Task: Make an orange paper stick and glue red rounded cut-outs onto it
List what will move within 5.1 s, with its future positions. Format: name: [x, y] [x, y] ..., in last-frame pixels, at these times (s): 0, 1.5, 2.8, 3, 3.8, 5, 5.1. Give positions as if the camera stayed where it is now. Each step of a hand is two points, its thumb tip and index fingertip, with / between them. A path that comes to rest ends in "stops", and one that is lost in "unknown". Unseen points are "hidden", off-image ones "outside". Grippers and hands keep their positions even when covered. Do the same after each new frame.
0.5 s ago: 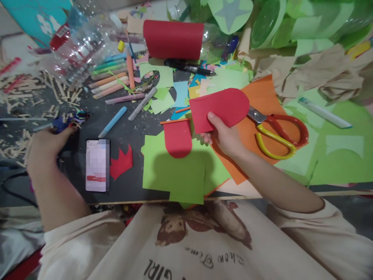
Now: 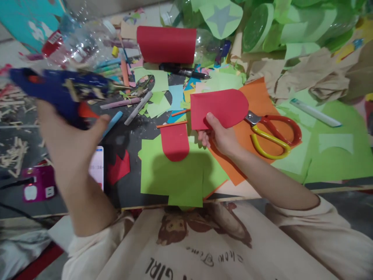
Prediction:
blue hot glue gun: hidden [153, 117] [152, 116] [150, 115] [142, 110] [137, 107] [133, 105]
large red rounded paper cut-out: [219, 109] [218, 111] [215, 112] [214, 113] [213, 115] stops
right hand: [205, 112]/[201, 137] [197, 121]/[201, 138] [194, 124]/[200, 140] [194, 125]/[200, 141] stops

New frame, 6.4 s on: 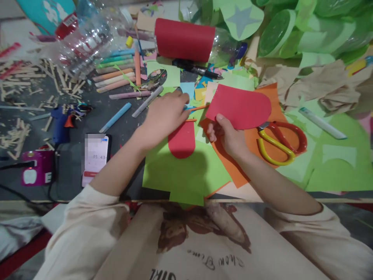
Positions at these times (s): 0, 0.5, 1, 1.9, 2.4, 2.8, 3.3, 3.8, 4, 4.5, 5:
large red rounded paper cut-out: [240, 107] [239, 105] [230, 113] [222, 120] [222, 120] [222, 120] [222, 120] [223, 121] [223, 121] [221, 122] [205, 117]
orange paper stick: [196, 109] [190, 92] [187, 113] [190, 116] [190, 117] [190, 118] [190, 117] [190, 117] [191, 117] [189, 118] [179, 109]
left hand: [185, 112]/[186, 107] [185, 103]/[184, 101] [193, 119]/[188, 113] [192, 124]/[189, 118] [193, 125]/[189, 117] [193, 125]/[189, 118] [193, 125]/[189, 118] [193, 125]/[189, 118] [193, 125]/[189, 118] [195, 127]/[190, 124] [181, 115]/[179, 115]
right hand: [216, 111]/[210, 133] [215, 111]/[210, 132] [208, 121]/[205, 139] [201, 128]/[202, 143] [199, 129]/[202, 143] [199, 129]/[202, 145] [199, 129]/[202, 144] [199, 130]/[202, 145] [199, 130]/[202, 145] [199, 132]/[201, 144] [213, 122]/[214, 122]

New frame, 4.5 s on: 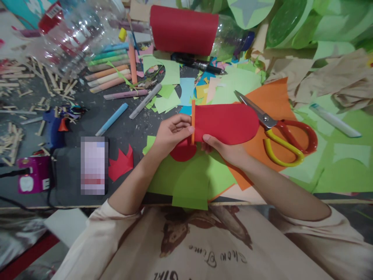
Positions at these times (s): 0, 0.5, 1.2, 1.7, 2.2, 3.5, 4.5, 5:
large red rounded paper cut-out: [226, 124] [209, 118] [199, 158] [196, 154] [196, 153] [197, 150] [196, 150] [196, 146]
orange paper stick: [193, 122] [181, 113] [200, 138] [199, 135] [200, 134] [201, 131] [201, 129] [201, 127]
left hand: [198, 130]/[192, 126] [183, 117]/[181, 116] [203, 140]/[201, 127] [204, 136]/[197, 135] [201, 134]/[197, 137] [199, 133]/[197, 133] [198, 132]/[195, 131] [198, 128]/[196, 128]
right hand: [202, 135]/[204, 147] [218, 124]/[218, 123] [200, 139]/[203, 140] [198, 137]/[202, 137] [199, 137]/[203, 137] [201, 135]/[204, 135] [203, 133]/[205, 132] [206, 130]/[207, 128]

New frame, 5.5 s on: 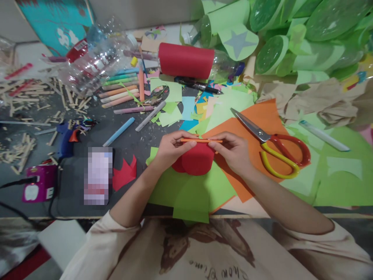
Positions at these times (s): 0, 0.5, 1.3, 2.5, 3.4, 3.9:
right hand: [206, 143]/[208, 144] [205, 146]/[202, 136] [206, 145]/[203, 140] [208, 145]/[200, 143] [211, 142]/[203, 142] [212, 143]/[203, 142]

